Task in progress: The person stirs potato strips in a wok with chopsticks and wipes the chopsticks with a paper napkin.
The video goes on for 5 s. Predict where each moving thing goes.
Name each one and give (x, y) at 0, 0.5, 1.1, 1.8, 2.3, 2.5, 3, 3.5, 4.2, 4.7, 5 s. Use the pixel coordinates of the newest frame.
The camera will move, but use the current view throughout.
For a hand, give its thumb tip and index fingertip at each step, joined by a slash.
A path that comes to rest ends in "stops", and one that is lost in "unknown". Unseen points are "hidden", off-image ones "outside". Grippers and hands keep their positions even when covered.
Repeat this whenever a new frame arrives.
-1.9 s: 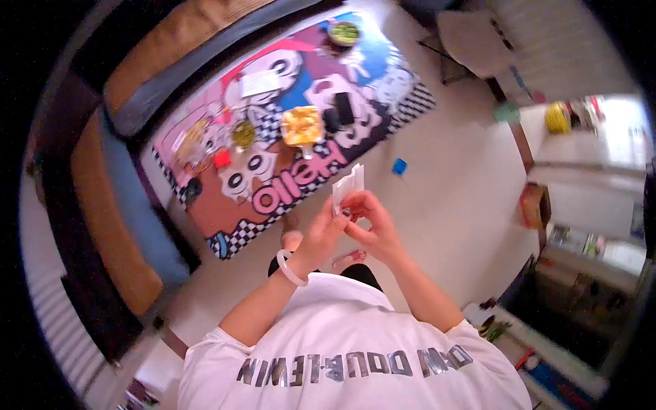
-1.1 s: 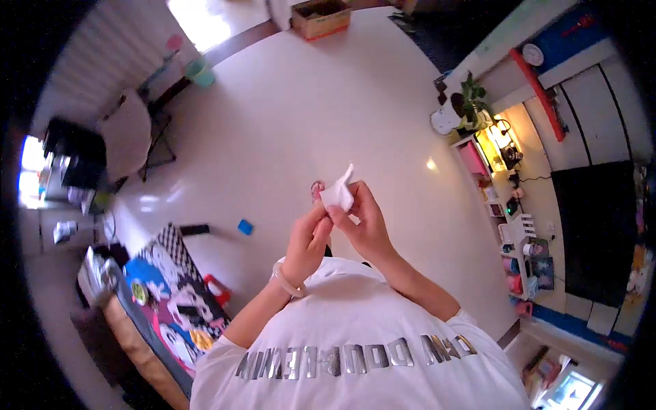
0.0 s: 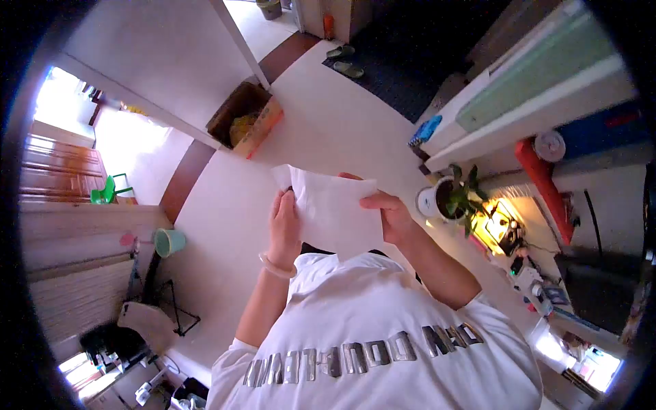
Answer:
white paper napkin: (323, 210) (278, 21) outside outside outside outside outside outside outside outside outside
white paper napkin: (359, 210) (315, 19) outside outside outside outside outside outside outside outside outside
left hand: (291, 192)/(298, 191) (274, 16)/(278, 18) outside outside outside outside outside outside outside outside outside
right hand: (364, 199)/(343, 187) (329, 17)/(321, 23) outside outside outside outside outside outside outside outside outside

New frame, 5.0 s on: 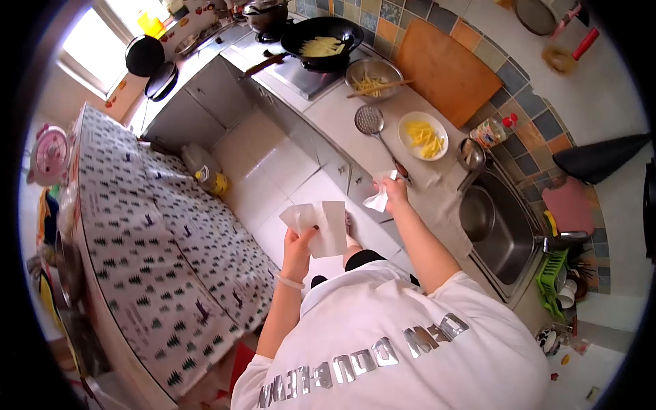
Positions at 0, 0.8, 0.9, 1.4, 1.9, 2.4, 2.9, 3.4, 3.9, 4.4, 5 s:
white paper napkin: (319, 225) (311, 87) (310, 78) (302, 60) (301, 19) (289, 10) (258, 27) (254, 17) (248, 40) (222, 49) (274, 39)
white paper napkin: (380, 193) (378, 149) stops
pair of wooden chopsticks: (379, 88) (379, 88) (380, 87) (381, 74) (326, 24) (302, 26) (285, 31) (280, 24) (259, 36) (250, 28) (290, 26)
left hand: (314, 229)/(312, 216) (308, 84)/(313, 87) (307, 75)/(312, 78) (302, 57)/(308, 60) (297, 15)/(307, 16) (280, 10)/(291, 7) (267, 25)/(266, 24) (254, 15)/(262, 11) (244, 29)/(244, 28) (224, 44)/(223, 39) (283, 18)/(291, 26)
right hand: (382, 181)/(380, 174) (369, 94)/(370, 85) (373, 93)/(373, 83) (371, 73)/(371, 71) (337, 20)/(331, 22) (306, 21)/(303, 22) (289, 25)/(285, 31) (290, 18)/(283, 23) (255, 33)/(254, 36) (253, 31)/(247, 28) (301, 17)/(307, 9)

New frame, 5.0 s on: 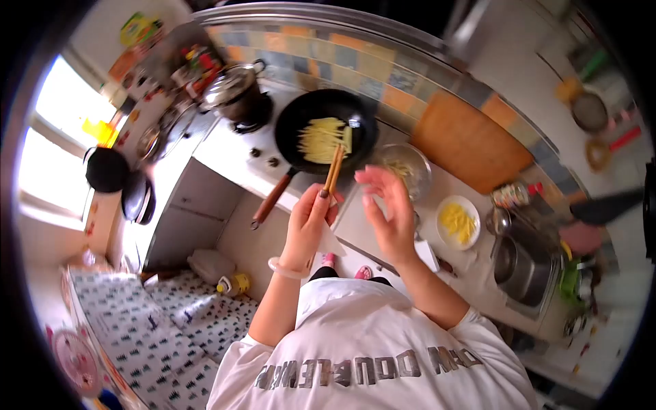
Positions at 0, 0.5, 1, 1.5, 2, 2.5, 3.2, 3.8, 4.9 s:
white paper napkin: (328, 240) (419, 269) (415, 248) (442, 276) hidden hidden (549, 379) (563, 370) (564, 384)
pair of wooden chopsticks: (329, 190) (444, 228) (439, 216) (467, 257) (514, 337) (532, 390) (558, 376) (568, 366) (566, 384)
left hand: (323, 191)/(338, 201) (432, 231)/(435, 239) (427, 222)/(429, 226) (454, 262)/(463, 254) (504, 335)/(519, 332) (527, 386)/(528, 384) (557, 375)/(554, 375) (566, 367)/(569, 366) (562, 384)/(568, 382)
right hand: (364, 202)/(365, 178) (477, 219)/(467, 204) (472, 209)/(464, 201) (498, 261)/(494, 255) (534, 354)/(532, 352) (540, 402)/(543, 393) (562, 388)/(561, 385) (572, 377)/(572, 374) (572, 387)/(572, 387)

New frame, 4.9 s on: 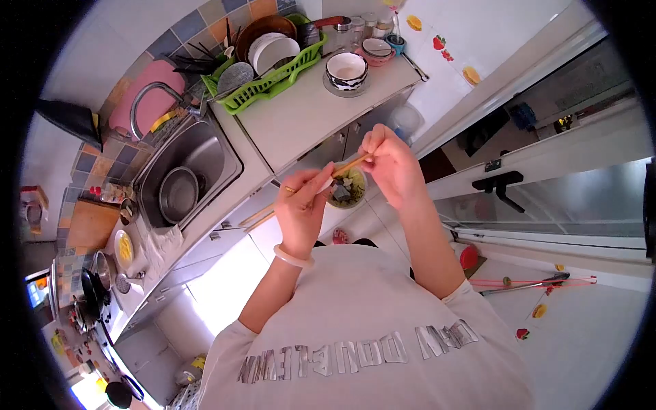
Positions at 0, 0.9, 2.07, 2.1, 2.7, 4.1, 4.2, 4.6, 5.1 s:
white paper napkin: (326, 184) (315, 185) (312, 187) (312, 187) (313, 223) (314, 224) (309, 227) (243, 258) (164, 343)
pair of wooden chopsticks: (311, 189) (307, 188) (306, 190) (306, 190) (329, 189) (318, 188) (317, 190) (235, 228) (142, 326)
left hand: (325, 187)/(331, 167) (319, 186)/(318, 167) (321, 189)/(320, 172) (320, 188)/(320, 171) (326, 194)/(333, 190) (316, 193)/(322, 187) (314, 196)/(320, 190) (237, 231)/(248, 223) (146, 327)/(150, 318)
right hand: (375, 147)/(378, 149) (362, 146)/(363, 147) (355, 142)/(360, 153) (355, 142)/(360, 152) (352, 145)/(363, 152) (343, 150)/(346, 160) (339, 150)/(341, 163) (233, 183)/(242, 195) (122, 309)/(126, 308)

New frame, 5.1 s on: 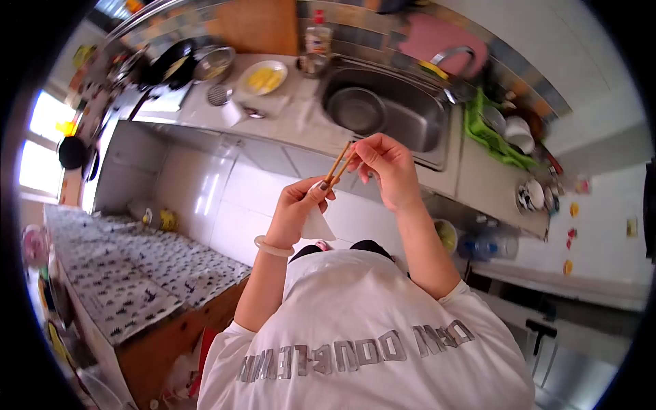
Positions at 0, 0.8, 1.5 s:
white paper napkin: (317, 222) (164, 213) (130, 158)
pair of wooden chopsticks: (329, 181) (155, 196) (119, 148)
left hand: (324, 185)/(336, 184) (147, 189)/(158, 180) (121, 150)/(125, 147)
right hand: (362, 146)/(356, 149) (142, 160)/(151, 160) (114, 132)/(117, 130)

